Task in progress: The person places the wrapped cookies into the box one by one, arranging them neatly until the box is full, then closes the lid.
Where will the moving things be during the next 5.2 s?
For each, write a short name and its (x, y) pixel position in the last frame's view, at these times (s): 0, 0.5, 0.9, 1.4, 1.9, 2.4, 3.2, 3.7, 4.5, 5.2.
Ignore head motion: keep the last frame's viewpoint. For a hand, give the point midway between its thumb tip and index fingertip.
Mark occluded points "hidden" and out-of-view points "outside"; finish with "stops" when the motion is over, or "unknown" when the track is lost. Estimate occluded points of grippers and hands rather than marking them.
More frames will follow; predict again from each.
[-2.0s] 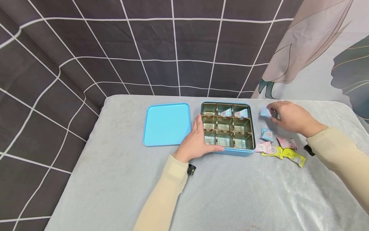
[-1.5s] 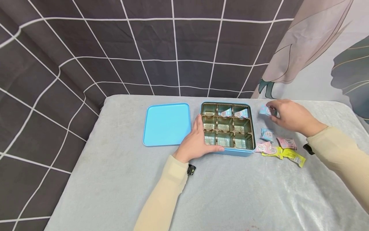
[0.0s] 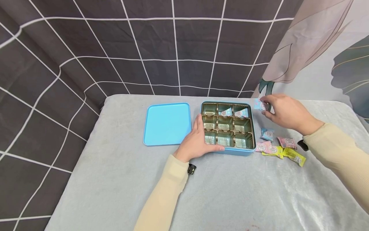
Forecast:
blue wrapped cookie: (260, 105) (255, 104) (250, 104) (245, 104) (240, 104) (233, 104) (223, 105) (218, 105) (212, 108) (210, 110)
right hand: (266, 107) (261, 106) (256, 105) (250, 105) (245, 105) (238, 104) (227, 105) (222, 104) (216, 107) (213, 109)

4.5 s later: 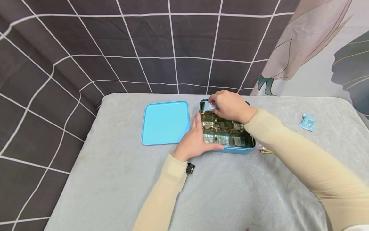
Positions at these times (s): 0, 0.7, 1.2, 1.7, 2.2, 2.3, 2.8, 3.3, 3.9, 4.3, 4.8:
right hand: (215, 105) (212, 108) (210, 108) (210, 109) (211, 111) (210, 111) (209, 111) (209, 109) (213, 106) (215, 105) (220, 104)

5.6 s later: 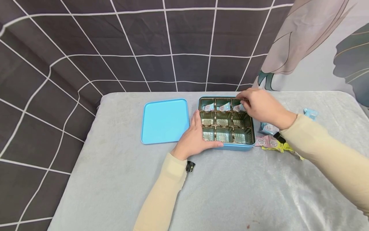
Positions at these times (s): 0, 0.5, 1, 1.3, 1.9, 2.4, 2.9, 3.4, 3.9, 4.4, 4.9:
blue wrapped cookie: (310, 115) (310, 115) (310, 115) (310, 115) (310, 115) (310, 115) (310, 115) (306, 118) (306, 119) (305, 119) (302, 115)
right hand: (243, 99) (257, 101) (271, 105) (280, 106) (299, 111) (314, 111) (325, 111) (319, 113) (316, 113) (317, 114) (313, 110)

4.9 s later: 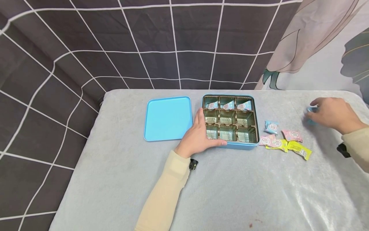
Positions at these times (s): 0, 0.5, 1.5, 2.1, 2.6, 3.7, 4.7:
blue wrapped cookie: (311, 114) (310, 111) (305, 110) (299, 107) (294, 105) (281, 105) (271, 108)
right hand: (319, 110) (316, 110) (313, 109) (304, 108) (299, 105) (288, 105) (278, 108)

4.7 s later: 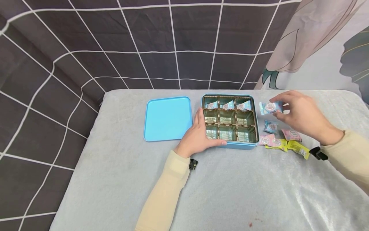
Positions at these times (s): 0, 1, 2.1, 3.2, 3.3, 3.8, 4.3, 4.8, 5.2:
blue wrapped cookie: (270, 108) (262, 112) (253, 115) (247, 116) (247, 116) (244, 118) stops
right hand: (277, 108) (268, 112) (258, 115) (252, 117) (252, 117) (250, 117) (249, 118) (247, 118) (245, 118)

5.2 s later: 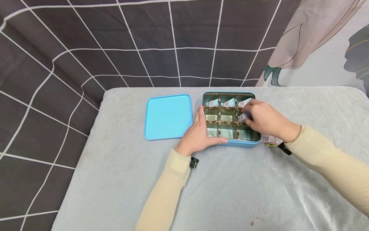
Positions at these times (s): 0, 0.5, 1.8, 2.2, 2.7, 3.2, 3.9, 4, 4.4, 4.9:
right hand: (246, 116) (246, 117) (252, 112) (260, 110) (267, 110) (273, 112) (277, 116) (278, 116) (278, 119) (278, 127)

